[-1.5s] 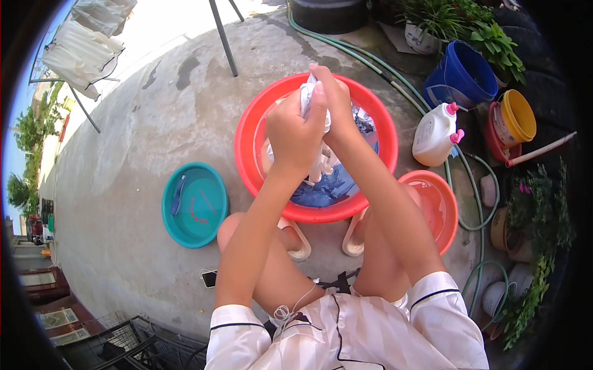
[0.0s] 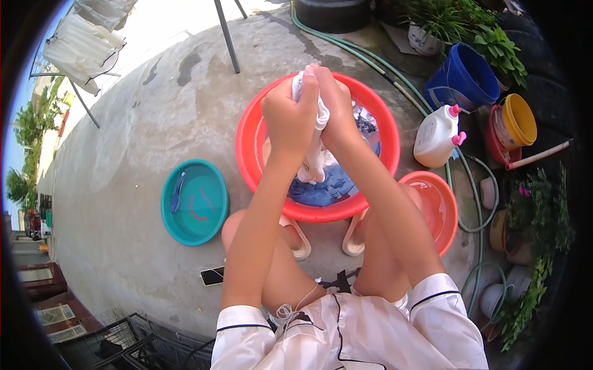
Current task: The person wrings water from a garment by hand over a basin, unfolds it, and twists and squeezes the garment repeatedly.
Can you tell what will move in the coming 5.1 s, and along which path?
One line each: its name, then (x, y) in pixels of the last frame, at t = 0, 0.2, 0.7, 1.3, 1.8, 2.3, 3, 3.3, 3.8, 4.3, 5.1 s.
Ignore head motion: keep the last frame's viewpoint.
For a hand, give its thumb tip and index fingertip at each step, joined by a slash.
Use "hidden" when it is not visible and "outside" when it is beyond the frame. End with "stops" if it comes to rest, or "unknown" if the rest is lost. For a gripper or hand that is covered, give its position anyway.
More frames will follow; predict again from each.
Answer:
wet white garment: (315, 129) (297, 127) (301, 127) (295, 128) (327, 125) (324, 100) (326, 123) (306, 128) (295, 127) (313, 129) (315, 125)
left hand: (311, 72)/(307, 100) (276, 61)/(284, 89) (282, 63)/(291, 90) (274, 61)/(284, 88) (325, 80)/(324, 110) (335, 85)/(327, 110) (323, 75)/(320, 101) (287, 62)/(293, 91) (270, 59)/(282, 88) (300, 67)/(306, 97) (304, 64)/(303, 89)
right hand: (316, 66)/(304, 81) (294, 79)/(281, 94) (300, 74)/(287, 87) (294, 77)/(282, 95) (321, 66)/(311, 84) (321, 65)/(316, 81) (324, 65)/(311, 79) (302, 76)/(287, 90) (295, 80)/(281, 94) (311, 71)/(298, 87) (314, 68)/(302, 85)

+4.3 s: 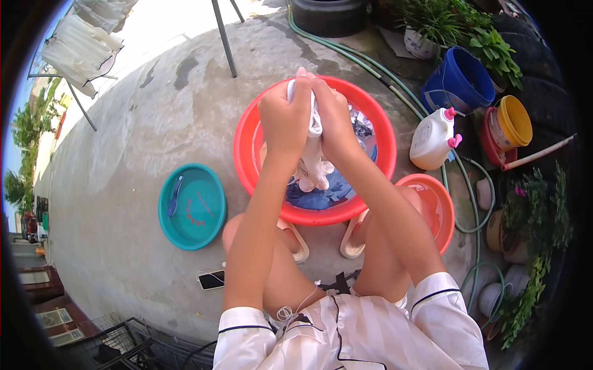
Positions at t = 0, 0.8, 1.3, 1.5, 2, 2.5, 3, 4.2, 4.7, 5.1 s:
wet white garment: (314, 133) (315, 130) (305, 132) (326, 107) (312, 133) (297, 132) (299, 131) (298, 133) (318, 133) (322, 105)
left hand: (302, 72)/(307, 102) (305, 70)/(304, 94) (288, 67)/(295, 96) (337, 94)/(329, 118) (297, 74)/(303, 103) (280, 66)/(286, 94) (279, 64)/(287, 91) (281, 69)/(285, 98) (315, 80)/(310, 106) (332, 93)/(325, 118)
right hand: (312, 77)/(299, 92) (315, 74)/(303, 90) (304, 76)/(294, 95) (324, 70)/(317, 86) (309, 78)/(298, 96) (300, 84)/(284, 99) (300, 83)/(283, 96) (300, 83)/(286, 101) (321, 75)/(307, 87) (332, 74)/(323, 88)

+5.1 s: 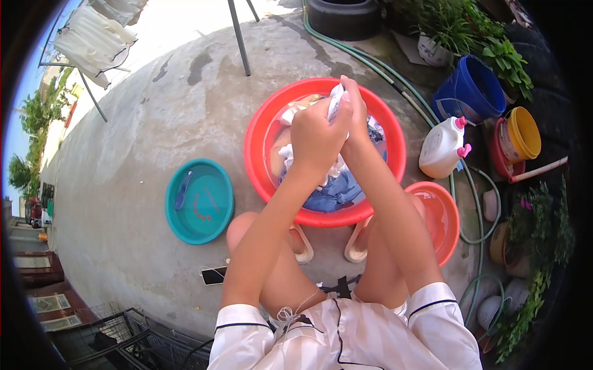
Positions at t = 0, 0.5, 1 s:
wet white garment: (335, 109) (323, 133) (305, 137)
left hand: (345, 98)/(337, 122) (317, 75)/(316, 101) (288, 70)/(296, 98)
right hand: (345, 78)/(336, 92) (327, 79)/(315, 91) (309, 91)/(294, 105)

